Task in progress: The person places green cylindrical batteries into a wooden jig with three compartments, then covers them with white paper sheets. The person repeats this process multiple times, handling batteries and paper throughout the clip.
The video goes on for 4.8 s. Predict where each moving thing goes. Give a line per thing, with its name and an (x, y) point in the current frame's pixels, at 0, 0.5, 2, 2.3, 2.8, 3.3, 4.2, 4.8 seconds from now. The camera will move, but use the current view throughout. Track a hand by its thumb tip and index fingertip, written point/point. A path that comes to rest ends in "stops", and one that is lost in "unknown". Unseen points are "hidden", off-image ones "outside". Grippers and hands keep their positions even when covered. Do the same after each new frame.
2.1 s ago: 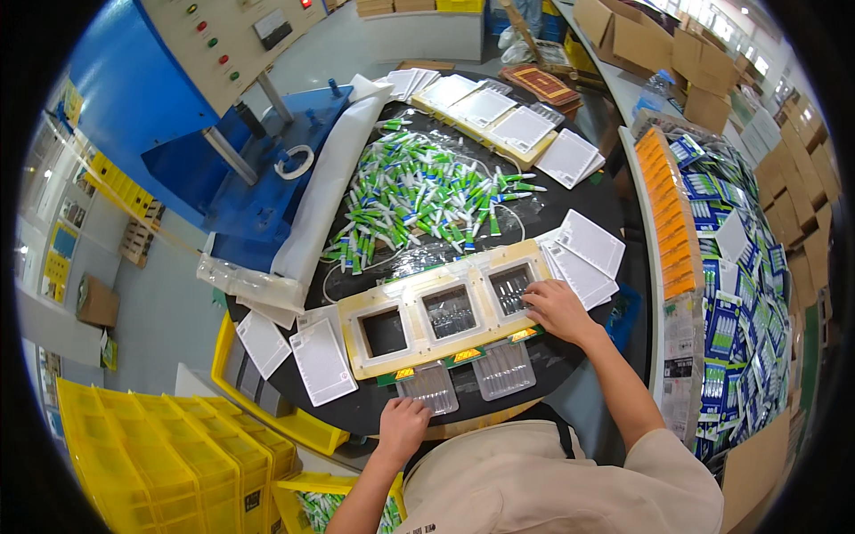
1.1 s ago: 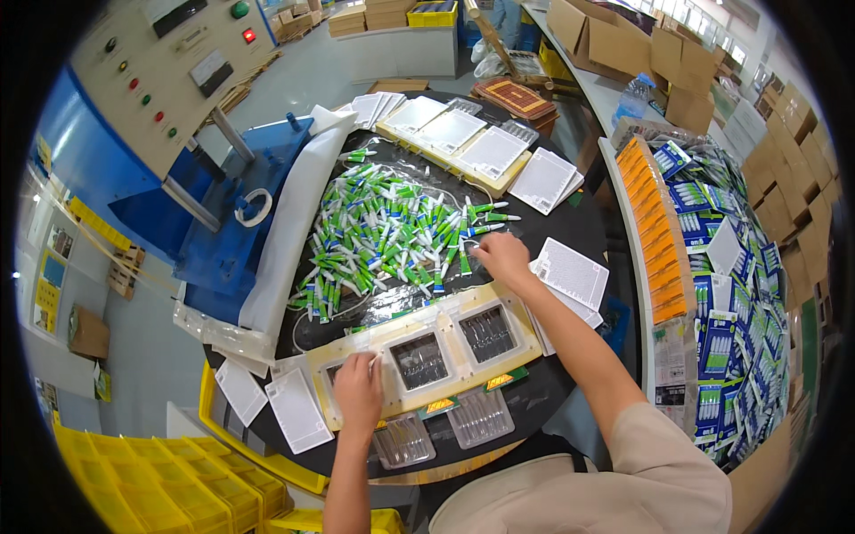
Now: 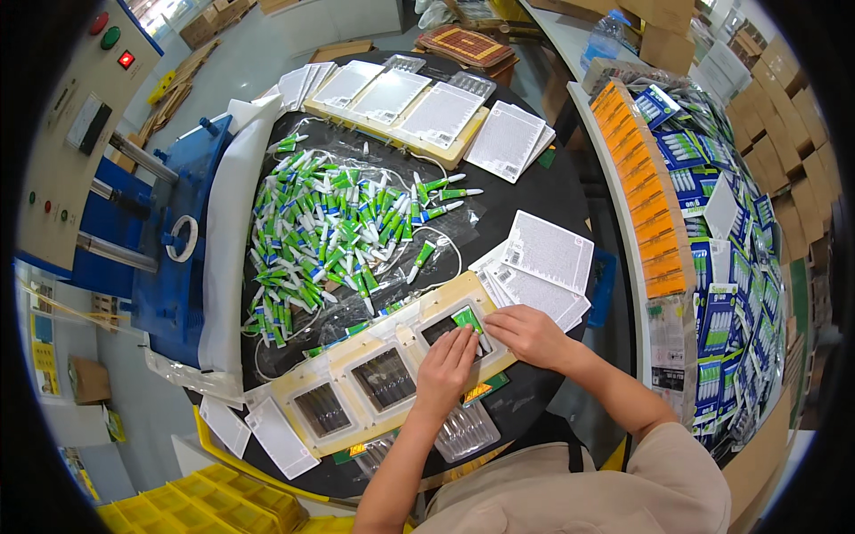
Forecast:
green and white tube: (421, 260) (412, 253) (448, 350) stops
green and white tube: hidden hidden (336, 297) (371, 372) (373, 389) (387, 371) (393, 362) (385, 369)
green and white tube: hidden hidden hidden hidden (411, 263) (436, 337) (439, 344) (441, 350)
left hand: (469, 353)/(476, 333) (378, 272)/(362, 270) (345, 307)/(336, 310) (377, 383)/(367, 370) (392, 391)/(382, 380) (414, 387)/(402, 368) (445, 392)/(417, 363) (355, 380)/(354, 363)
right hand: (498, 337)/(487, 324) (429, 270)/(427, 266) (390, 305)/(390, 291) (383, 294)/(376, 283) (413, 272)/(409, 262) (457, 359)/(445, 342) (421, 340)/(414, 330) (408, 381)/(398, 369)

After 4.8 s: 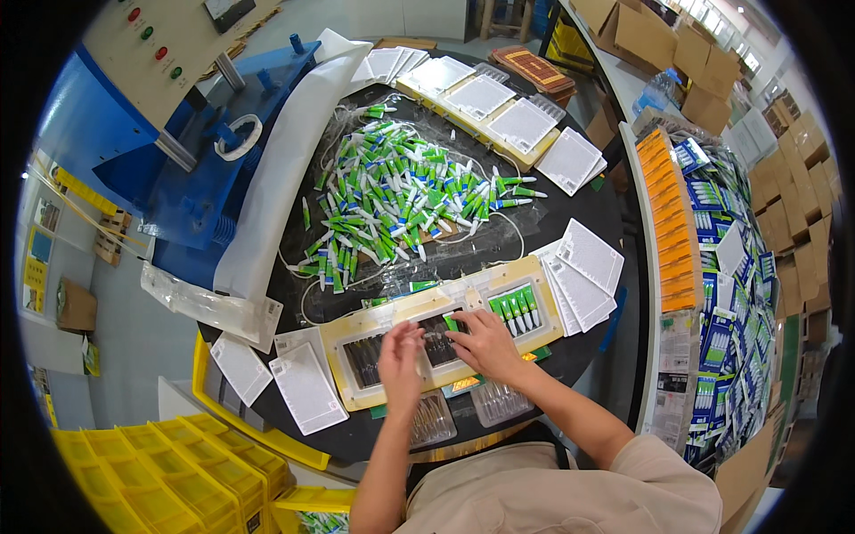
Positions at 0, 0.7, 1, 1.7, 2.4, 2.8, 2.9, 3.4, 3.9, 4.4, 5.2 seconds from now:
green and white tube: hidden (410, 243) (424, 242) (465, 326) (454, 326) (453, 330) stops
green and white tube: hidden hidden hidden hidden hidden hidden hidden (404, 248) (519, 296) (444, 333) (440, 340)
left hand: (410, 336)/(410, 321) (380, 303)/(380, 297) (378, 299)/(388, 293) (442, 362)/(449, 346) (438, 360)/(449, 345) (438, 359)/(444, 343) (438, 359)/(445, 342) (369, 264)/(357, 265) (397, 287)/(393, 278) (429, 350)/(440, 339) (414, 345)/(424, 329)
right hand: (458, 346)/(452, 333) (424, 281)/(422, 266) (422, 247)/(424, 240) (470, 342)/(475, 329) (458, 337)/(465, 328) (456, 342)/(463, 333) (458, 340)/(464, 333) (399, 257)/(415, 250) (508, 304)/(511, 293) (456, 347)/(453, 331) (464, 349)/(463, 330)

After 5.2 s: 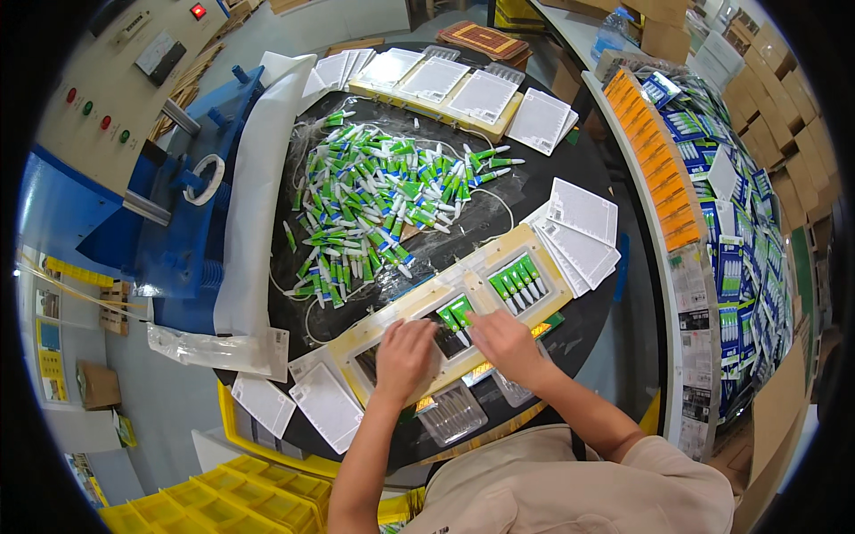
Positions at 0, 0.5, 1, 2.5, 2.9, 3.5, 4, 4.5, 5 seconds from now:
green and white tube: hidden hidden hidden (376, 254) (392, 301) (397, 361) stops
green and white tube: hidden hidden hidden hidden (328, 292) (349, 378) (378, 372) stops
left hand: (425, 342)/(430, 323) (380, 314)/(379, 301) (388, 278)/(389, 269) (395, 361)/(392, 348) (355, 293)/(341, 290) (371, 373)/(363, 362) (388, 374)/(390, 357) (373, 389)/(367, 374) (408, 390)/(391, 372)
right hand: (475, 334)/(470, 316) (445, 339)/(447, 323) (396, 253)/(404, 245) (376, 251)/(386, 247) (396, 306)/(390, 294) (388, 325)/(401, 307) (382, 264)/(395, 259) (392, 355)/(381, 347) (370, 281)/(384, 275)

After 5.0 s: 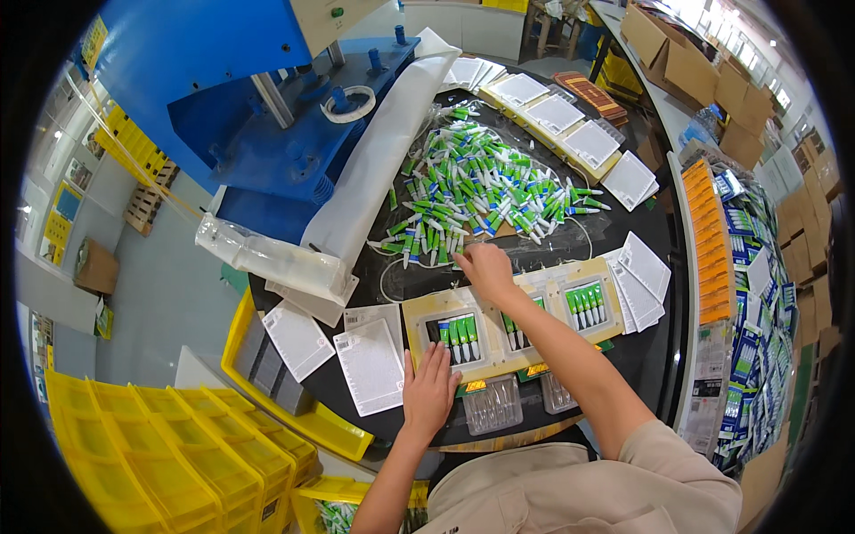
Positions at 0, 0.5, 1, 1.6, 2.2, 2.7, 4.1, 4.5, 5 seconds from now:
green and white tube: (445, 336) (443, 337) (424, 336) (434, 338) (436, 341) (435, 343) (434, 337) (435, 337) (435, 344)
left hand: (456, 372)/(446, 351) (450, 350)/(436, 348) (423, 351)/(417, 345) (447, 364)/(437, 346) (441, 353)/(429, 342) (429, 344)/(413, 334) (440, 351)/(430, 335) (445, 360)/(437, 340) (480, 386)/(477, 359)
right hand: (454, 262)/(467, 262) (453, 256)/(471, 260) (465, 274)/(468, 267) (455, 350)/(444, 335) (457, 343)/(452, 331) (447, 347)/(453, 338) (450, 336)/(456, 324) (462, 341)/(463, 329) (569, 405)/(566, 377)

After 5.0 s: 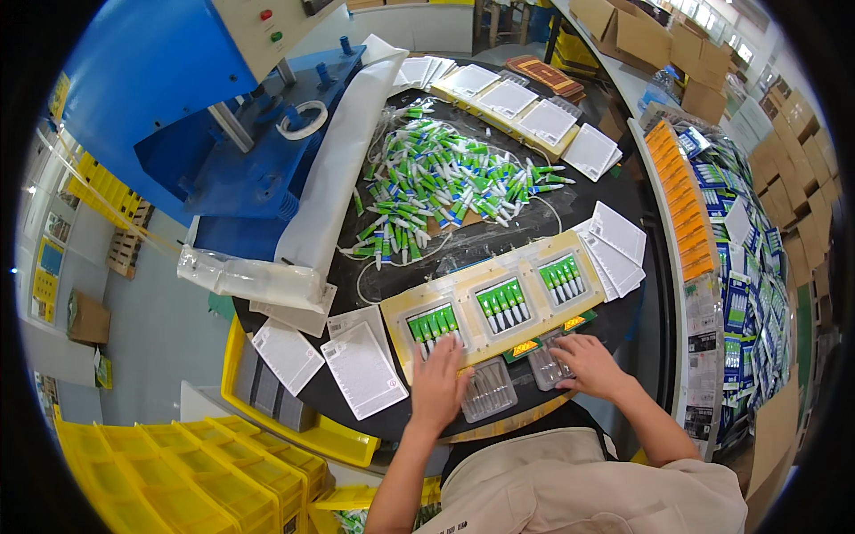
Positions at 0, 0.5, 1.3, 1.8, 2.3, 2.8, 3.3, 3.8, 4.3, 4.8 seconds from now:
white backing card: (363, 370) (363, 370) (363, 372) (431, 337) (436, 336) (447, 337) stops
white backing card: (619, 234) (619, 234) (608, 261) (600, 259) (565, 284) stops
white backing card: hidden hidden hidden (625, 258) (625, 258) (607, 261) (514, 315) (502, 312) stops
left hand: (470, 373)/(462, 347) (485, 422)/(481, 410) (383, 412)/(353, 388) (422, 390)/(418, 359) (456, 379)/(434, 352) (481, 371)/(459, 347) (430, 401)/(412, 387) (483, 405)/(472, 390) (488, 387)/(473, 365) (472, 366)/(450, 335)
right hand: (563, 380)/(554, 353) (561, 388)/(551, 368) (612, 298)/(616, 259) (613, 301)/(607, 282) (568, 330)/(557, 312) (621, 283)/(610, 263) (530, 342)/(516, 322) (512, 349)/(505, 324) (504, 352)/(495, 318) (476, 343)/(476, 305)

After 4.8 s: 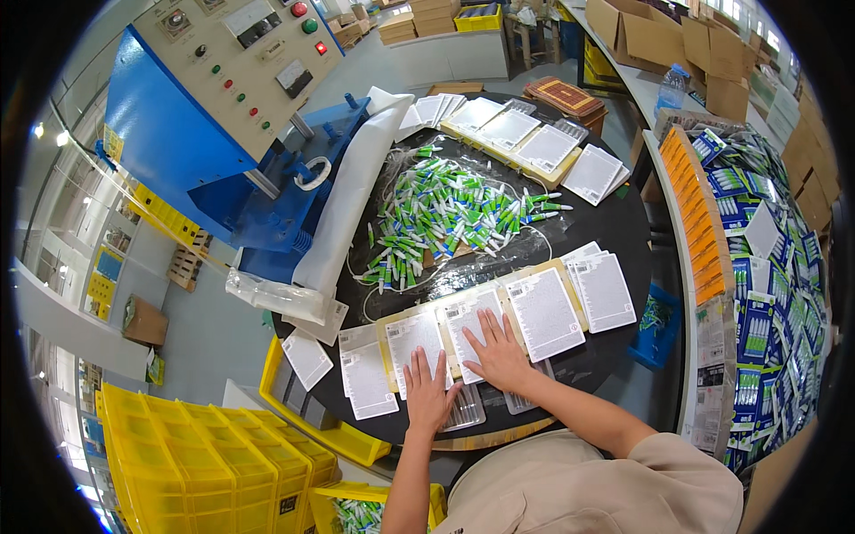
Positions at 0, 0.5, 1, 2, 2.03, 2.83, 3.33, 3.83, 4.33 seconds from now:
bunch of sealed blister packs: hidden hidden hidden hidden hidden (515, 300) (523, 304) (772, 297) hidden
left hand: (460, 383)/(441, 353) (433, 381)/(408, 346) (386, 402)/(403, 395) (352, 422)/(363, 407) (344, 418)/(355, 403) (323, 412)/(338, 404) (438, 434)/(431, 421) (427, 429)/(424, 427) (423, 431)/(420, 428)
right hand: (465, 363)/(466, 328) (474, 321)/(481, 285) (634, 265)/(629, 274) (525, 354)/(503, 338) (519, 356)/(498, 339) (536, 349)/(537, 332) (538, 348)/(536, 327) (781, 333)/(777, 326) (529, 419)/(530, 401)

